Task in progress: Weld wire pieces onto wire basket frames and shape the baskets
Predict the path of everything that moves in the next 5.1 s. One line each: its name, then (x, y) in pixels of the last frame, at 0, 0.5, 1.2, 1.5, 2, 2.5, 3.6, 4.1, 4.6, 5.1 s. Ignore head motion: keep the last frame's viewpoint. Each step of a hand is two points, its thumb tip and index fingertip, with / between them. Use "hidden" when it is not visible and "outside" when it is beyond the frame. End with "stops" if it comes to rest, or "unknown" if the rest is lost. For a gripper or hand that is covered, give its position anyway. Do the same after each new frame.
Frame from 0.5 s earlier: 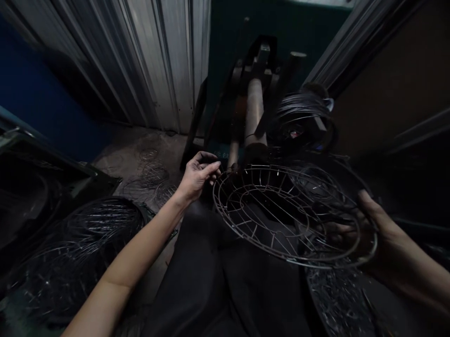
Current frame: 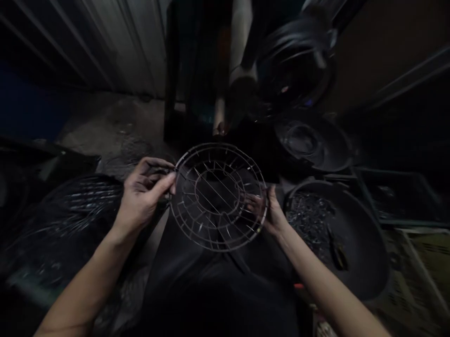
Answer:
round wire basket with barred base: (218, 197) (175, 206) (187, 183) (190, 153) (220, 119) (199, 143) (197, 142) (251, 204) hidden (242, 253)
left hand: (176, 176)/(169, 170) (118, 205)/(113, 202) (79, 153)/(67, 140) (72, 45)/(61, 30) outside (110, 110)/(94, 95) (103, 104)/(89, 87) unknown
right hand: (268, 188)/(249, 189) (215, 182)/(209, 186) (236, 153)/(226, 159) (236, 141)/(225, 149) (254, 127)/(240, 133) (257, 121)/(243, 127) (257, 137)/(256, 119) (222, 166)/(216, 141) unknown

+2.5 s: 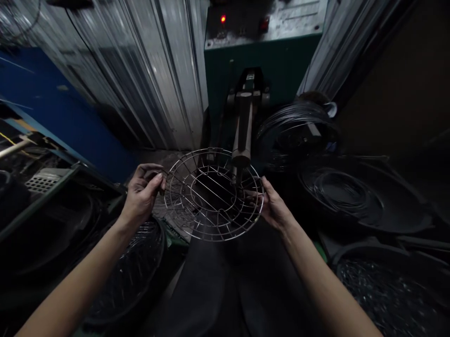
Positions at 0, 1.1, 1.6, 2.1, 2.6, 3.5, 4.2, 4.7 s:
round wire basket with barred base: (213, 194) (208, 196) (225, 242) (241, 244) (244, 307) (238, 294) (240, 292) (241, 298)
left hand: (165, 178)/(159, 170) (163, 175)/(158, 167) (222, 225)/(217, 192) unknown
right hand: (260, 178)/(253, 180) (243, 196)/(247, 183) (207, 217)/(210, 202) (249, 207)/(256, 205) (236, 280)/(242, 290) (237, 293)/(239, 304) (250, 276)/(253, 285) (246, 275)/(252, 284)

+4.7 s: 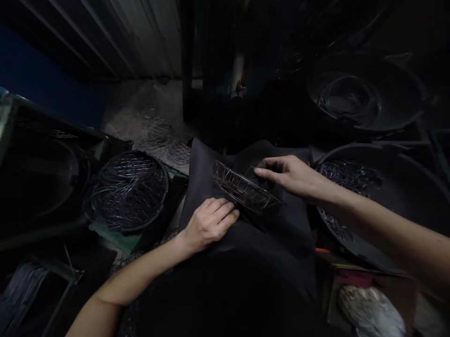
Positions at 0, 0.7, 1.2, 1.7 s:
round wire basket with barred base: (246, 188) (246, 186) (241, 190) (237, 192)
left hand: (231, 216)/(236, 212) (244, 214)/(245, 209) (247, 217)/(249, 210) (242, 219)/(246, 213)

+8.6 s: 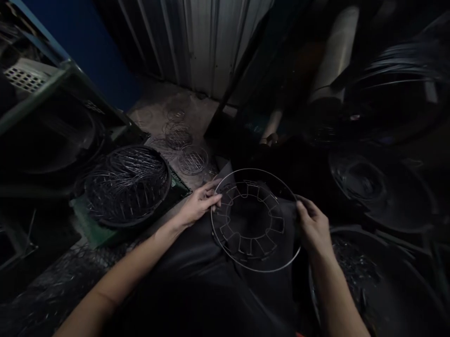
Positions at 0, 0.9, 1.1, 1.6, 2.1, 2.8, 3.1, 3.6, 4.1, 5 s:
thin wire ring: (256, 220) (247, 217) (248, 215) (251, 214) (252, 213) stops
left hand: (221, 191)/(223, 180) (216, 193)/(220, 185) (220, 186)/(221, 184) (229, 181)/(230, 186) (232, 181)/(231, 190) (233, 182)/(232, 188) (233, 180)/(230, 188) (234, 180)/(234, 185) (236, 181)/(235, 184) (228, 181)/(226, 186)

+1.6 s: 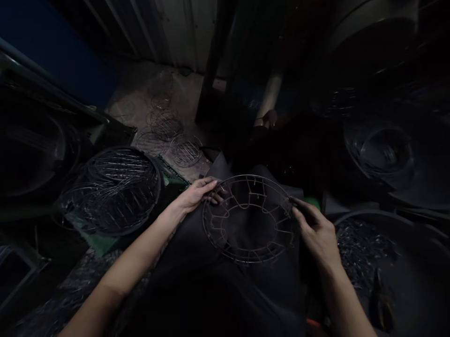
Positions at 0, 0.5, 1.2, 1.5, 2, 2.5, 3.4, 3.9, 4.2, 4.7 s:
wire basket frame with open center: (248, 220) (249, 220) (249, 220) (250, 219) (250, 218) (248, 217) (251, 219) (241, 211) (241, 208) (234, 201)
thin wire ring: (248, 217) (250, 217) (250, 217) (251, 216) (251, 215) (251, 215) (253, 217) (242, 209) (241, 206) (234, 199)
left hand: (218, 183)/(222, 185) (222, 182)/(223, 192) (222, 183)/(223, 190) (223, 181)/(221, 190) (224, 181)/(226, 185) (226, 182)/(226, 184) (217, 182)/(217, 187) (207, 178)/(211, 183) (204, 178)/(207, 184) (192, 175)/(192, 184)
right hand: (293, 208)/(289, 199) (295, 211)/(292, 202) (295, 210)/(293, 203) (297, 214)/(295, 206) (296, 212)/(293, 207) (295, 212)/(286, 208) (304, 226)/(296, 217) (289, 229)/(284, 210) (284, 226)/(279, 214) (270, 231)/(268, 216)

